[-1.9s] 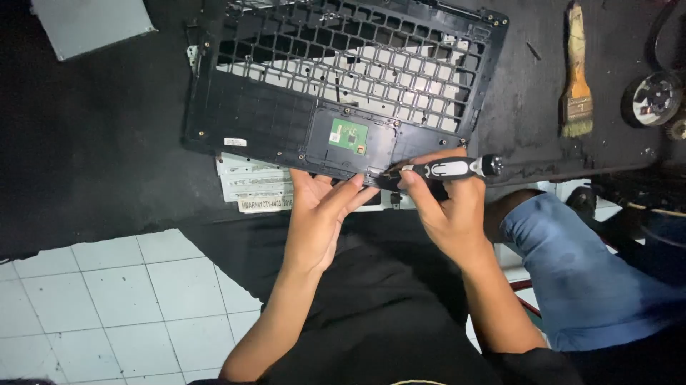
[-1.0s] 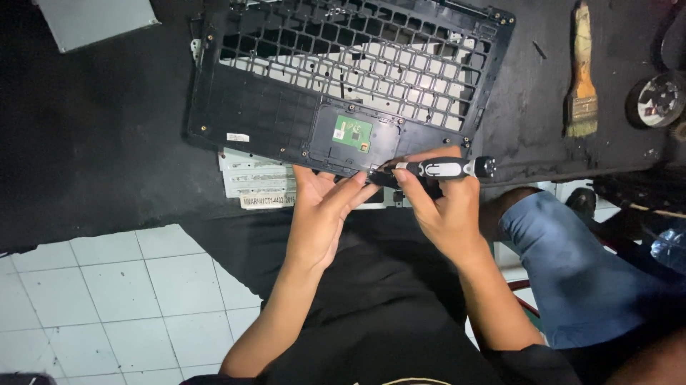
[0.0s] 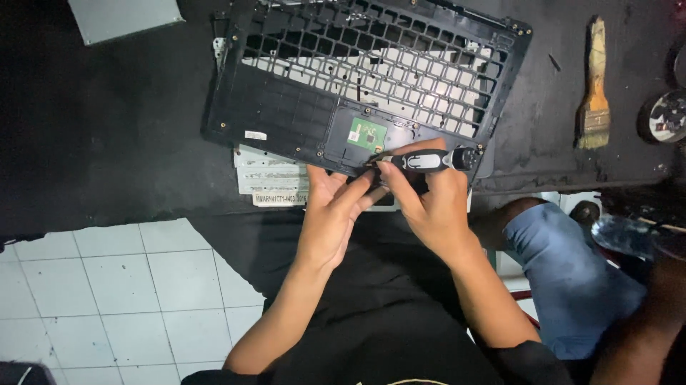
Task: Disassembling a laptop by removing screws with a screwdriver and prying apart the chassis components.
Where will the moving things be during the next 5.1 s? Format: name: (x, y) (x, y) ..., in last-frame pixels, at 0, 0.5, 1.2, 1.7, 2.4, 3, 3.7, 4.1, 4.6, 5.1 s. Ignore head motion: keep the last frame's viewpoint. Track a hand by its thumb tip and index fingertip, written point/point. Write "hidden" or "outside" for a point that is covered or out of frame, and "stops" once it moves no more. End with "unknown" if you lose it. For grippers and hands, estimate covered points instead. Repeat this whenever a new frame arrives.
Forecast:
black and white screwdriver: (422, 161) (420, 145) (405, 146) (384, 142) (408, 136) (414, 139) (422, 150) (422, 147) (590, 132) (573, 98)
left hand: (371, 175)/(329, 125) (371, 176)/(321, 125) (369, 175)/(327, 127) (362, 170)/(332, 126) (365, 174)/(330, 130) (360, 173)/(330, 133) (357, 170)/(336, 132) (357, 170)/(337, 133) (365, 168)/(326, 129) (335, 176)/(320, 153)
right hand: (385, 165)/(398, 152) (379, 151)/(390, 140) (367, 154)/(380, 142) (346, 155)/(357, 144) (369, 147)/(381, 136) (376, 144)/(386, 139) (386, 158)/(397, 152) (386, 157)/(400, 155) (579, 124)/(559, 126) (549, 111)/(552, 134)

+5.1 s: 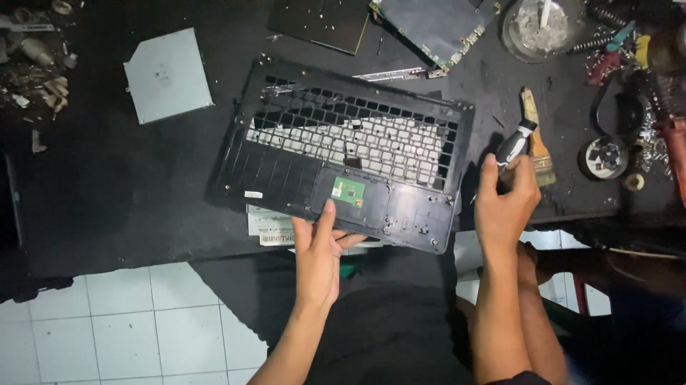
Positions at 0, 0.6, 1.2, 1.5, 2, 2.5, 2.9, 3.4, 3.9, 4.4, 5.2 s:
black laptop palmrest frame: (343, 152) (343, 157) (353, 151) (382, 154) stops
black and white screwdriver: (510, 148) (505, 151) (566, 187) (446, 209) (438, 194) stops
left hand: (327, 216)/(315, 199) (325, 205)/(309, 184) (340, 202)/(334, 186) (364, 228)/(377, 236) (385, 186)/(393, 153) (385, 190)/(389, 151) stops
right hand: (495, 158)/(501, 176) (488, 161)/(498, 177) (532, 188)/(530, 186) (418, 200)/(421, 187) (405, 187)/(411, 185) (404, 191)/(409, 192) (404, 190)/(409, 191) (400, 190)/(406, 189) (397, 191)/(404, 190) (399, 187)/(404, 191) (403, 192)/(407, 196)

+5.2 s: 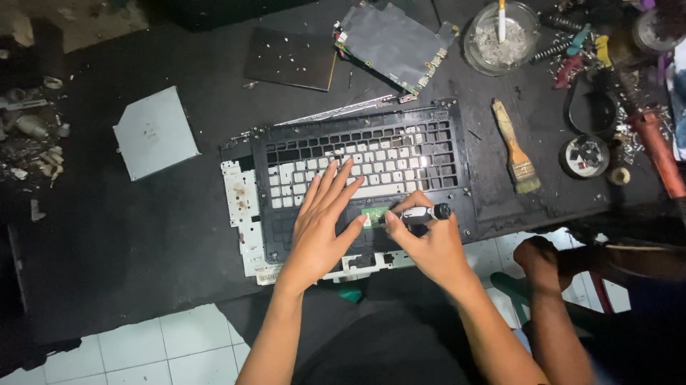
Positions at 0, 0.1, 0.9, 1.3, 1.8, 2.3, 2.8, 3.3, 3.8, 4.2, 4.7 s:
black and white screwdriver: (418, 214) (429, 214) (426, 211) (429, 211) (504, 157) (475, 147) stops
wooden-handled paintbrush: (513, 149) (513, 149) (513, 149) (513, 149) (513, 149) (521, 144) (447, 180) (380, 221) (393, 186) (359, 242) (416, 217)
left hand: (367, 218)/(366, 180) (368, 218)/(366, 180) (368, 219)/(366, 180) (387, 237)/(374, 189) (393, 264)/(385, 195) (392, 261)/(380, 195) (356, 208)/(365, 189) (338, 204)/(354, 183) (322, 208)/(342, 188) stops
right hand: (387, 218)/(392, 221) (397, 210)/(401, 214) (398, 210)/(403, 215) (397, 210)/(403, 213) (486, 165)/(504, 179) (506, 148)/(530, 140) (427, 190)/(434, 184) (371, 225)/(373, 220) (393, 192)/(398, 186) (357, 253)/(362, 248) (404, 221)/(414, 216)

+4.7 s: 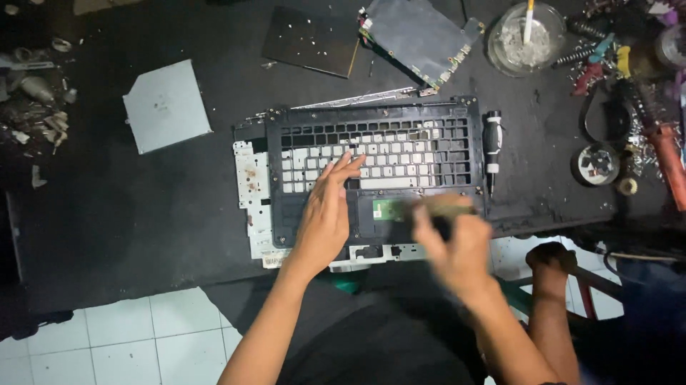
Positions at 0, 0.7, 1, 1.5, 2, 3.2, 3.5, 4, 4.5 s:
black and white screwdriver: (492, 147) (492, 147) (492, 147) (492, 147) (492, 147) (447, 191) (444, 188) (443, 177) (433, 166)
wooden-handled paintbrush: (434, 210) (390, 220) (385, 225) (500, 168) (545, 135) (532, 158) stops
left hand: (342, 191)/(362, 178) (342, 191)/(363, 178) (340, 193)/(363, 178) (375, 201)/(378, 191) (397, 239)/(394, 211) (398, 219)/(395, 209) stops
right hand: (417, 214)/(427, 209) (376, 230)/(379, 223) (373, 235)/(375, 232) (486, 166)/(484, 160) (529, 144)/(555, 138) (430, 201)/(438, 203) (428, 199)/(444, 206) (428, 190)/(431, 184) (417, 184)/(416, 170)

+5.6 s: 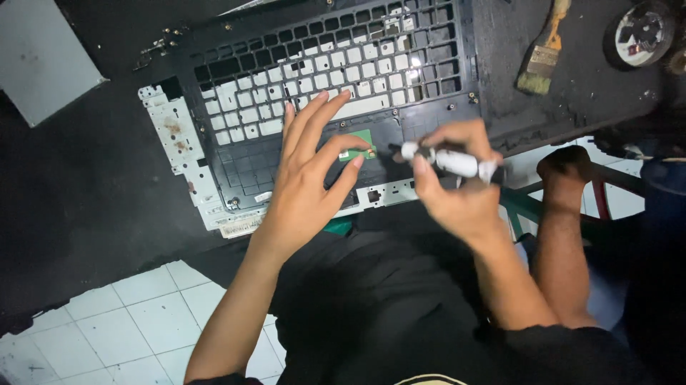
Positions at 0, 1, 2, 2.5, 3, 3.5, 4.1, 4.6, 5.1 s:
black laptop palmrest frame: (332, 98) (332, 98) (332, 98) (332, 98) (332, 98) (332, 98) (323, 121) (202, 200) (122, 238)
black and white screwdriver: (448, 161) (433, 194) (437, 152) (585, 108) (506, 27) (497, 40) stops
left hand: (361, 156)/(367, 150) (361, 155)/(369, 153) (367, 155)/(363, 153) (294, 155)/(303, 155) (287, 291)/(299, 292) (203, 238)/(206, 199) (166, 206)/(147, 167) (102, 282)/(89, 256) (63, 319)/(76, 286)
right hand: (413, 157)/(430, 142) (406, 184)/(417, 174) (409, 149)/(414, 145) (536, 99)/(544, 89) (496, 45)/(541, 71) (456, 140)/(494, 137) (480, 148)/(482, 127) (378, 211)/(364, 192) (318, 249)/(308, 203)

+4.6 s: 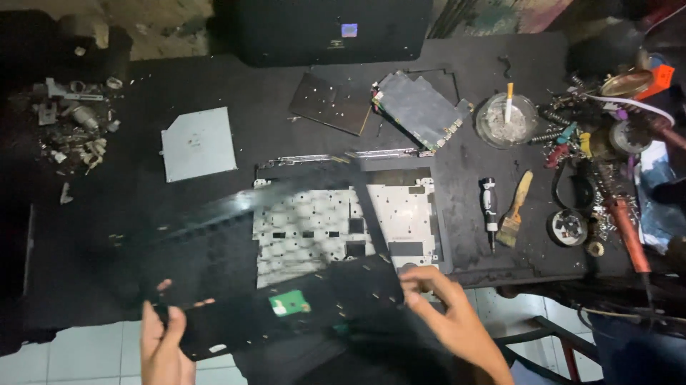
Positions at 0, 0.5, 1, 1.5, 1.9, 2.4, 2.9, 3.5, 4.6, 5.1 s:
black laptop palmrest frame: (263, 262) (169, 280) (213, 324) (310, 242) (296, 239) (314, 244) (334, 241) (344, 227) hidden hidden
laptop motherboard with gray film: (421, 109) (421, 109) (421, 109) (422, 109) (418, 106) (421, 103) (419, 109) (413, 114) (419, 143) (390, 193)
left hand: (173, 305)/(166, 282) (110, 336)/(125, 310) (130, 357)/(129, 339) (231, 270)/(224, 246) (224, 255)/(218, 239) (248, 244)/(230, 237) (273, 244)/(264, 231) (291, 229)/(256, 219) unknown
right hand: (409, 293)/(398, 279) (350, 319)/(355, 279) (372, 294)/(357, 279) (451, 136)/(463, 128) (441, 124)/(465, 115) (445, 119)/(479, 114) (452, 123)/(469, 109) (459, 130)/(471, 128) (453, 166)/(467, 163) (424, 200)/(432, 203)

